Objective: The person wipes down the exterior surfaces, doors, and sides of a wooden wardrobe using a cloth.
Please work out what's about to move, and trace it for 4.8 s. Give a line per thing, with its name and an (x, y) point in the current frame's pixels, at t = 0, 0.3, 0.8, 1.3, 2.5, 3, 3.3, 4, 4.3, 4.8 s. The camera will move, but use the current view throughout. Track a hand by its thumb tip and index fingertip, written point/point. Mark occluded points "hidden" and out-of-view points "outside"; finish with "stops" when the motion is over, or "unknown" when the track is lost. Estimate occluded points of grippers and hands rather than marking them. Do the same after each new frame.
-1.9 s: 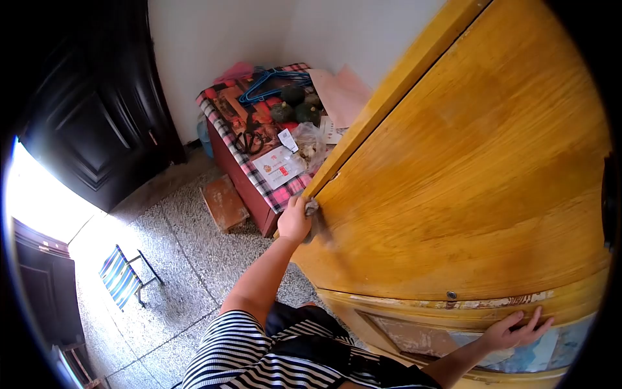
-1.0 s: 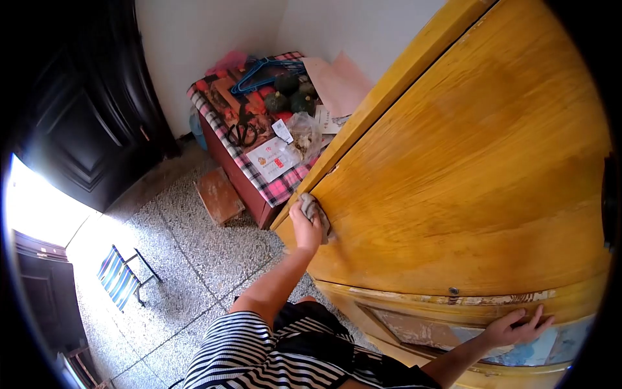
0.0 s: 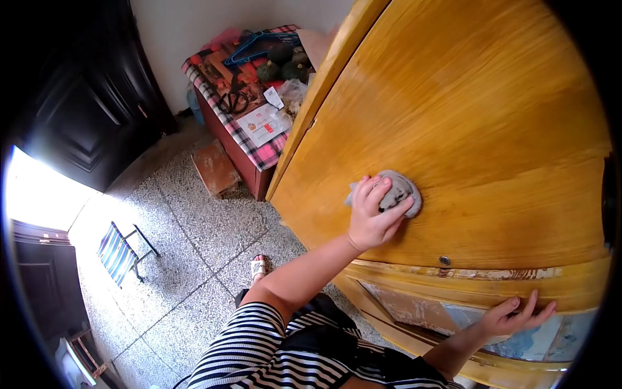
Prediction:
gray cleaning cloth: (397, 194) (324, 199) (341, 183) (314, 168) (357, 230) (371, 194) (371, 173) (366, 170) (360, 175) (360, 140)
left hand: (398, 216)/(409, 201) (333, 206)/(325, 194) (345, 191)/(335, 174) (322, 174)/(311, 160) (356, 234)/(367, 227) (369, 203)/(385, 185) (366, 189)/(382, 169) (367, 187)/(385, 170) (360, 191)/(377, 172) (363, 160)/(377, 134)
right hand: (521, 299)/(539, 287) (519, 301)/(533, 290) (519, 302)/(532, 292) (521, 304)/(532, 292) (517, 308)/(526, 296) (517, 307)/(526, 294) unknown

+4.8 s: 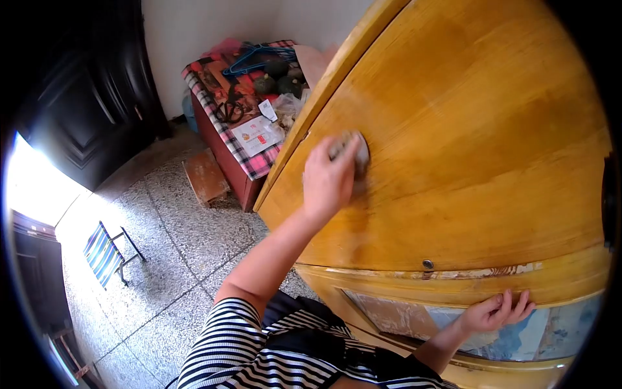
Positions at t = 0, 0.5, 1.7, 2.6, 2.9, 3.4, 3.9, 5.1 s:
gray cleaning cloth: (350, 151) (395, 238) (407, 226) (429, 213) (418, 218) (423, 220) (414, 225) (430, 217)
left hand: (352, 169)/(366, 145) (393, 251)/(413, 244) (399, 238)/(424, 220) (422, 226)/(440, 215) (414, 227)/(429, 219) (413, 232)/(434, 223) (405, 234)/(428, 220) (417, 225)/(432, 204)
right hand: (506, 299)/(510, 288) (504, 299)/(507, 289) (502, 301)/(504, 293) stops

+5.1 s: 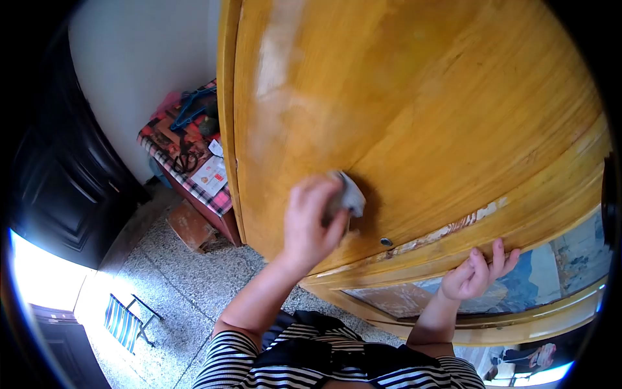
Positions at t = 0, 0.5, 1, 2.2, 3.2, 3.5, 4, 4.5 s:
gray cleaning cloth: (345, 196) (355, 211) (313, 260) (325, 240) (260, 222) (280, 243) (245, 200) (303, 272)
left hand: (337, 208)/(337, 183) (368, 228)/(381, 225) (317, 259)/(300, 250) (334, 245)/(328, 234) (264, 226)/(257, 221) (273, 240)/(269, 239) (247, 204)/(239, 196) (298, 259)/(297, 257)
right hand: (478, 260)/(474, 250) (475, 263)/(471, 250) (473, 269)/(469, 259) (476, 264)/(476, 251) (444, 254)/(449, 245) (447, 247)/(450, 241) (452, 247)/(449, 239) (448, 260)/(459, 241)

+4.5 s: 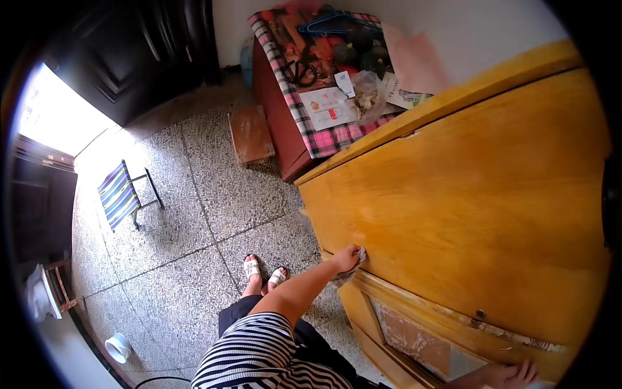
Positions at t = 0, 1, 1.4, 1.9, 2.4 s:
gray cleaning cloth: (354, 263) (321, 328) (256, 343) (162, 365) (116, 380)
left hand: (358, 249)/(356, 244) (320, 303)/(336, 311) (233, 318)/(262, 329) (141, 348)/(148, 356) (113, 379)/(107, 375)
right hand: (523, 369)/(530, 357) (513, 383)/(521, 373) (365, 385)/(361, 383) outside/(168, 381) (118, 379)/(105, 367)

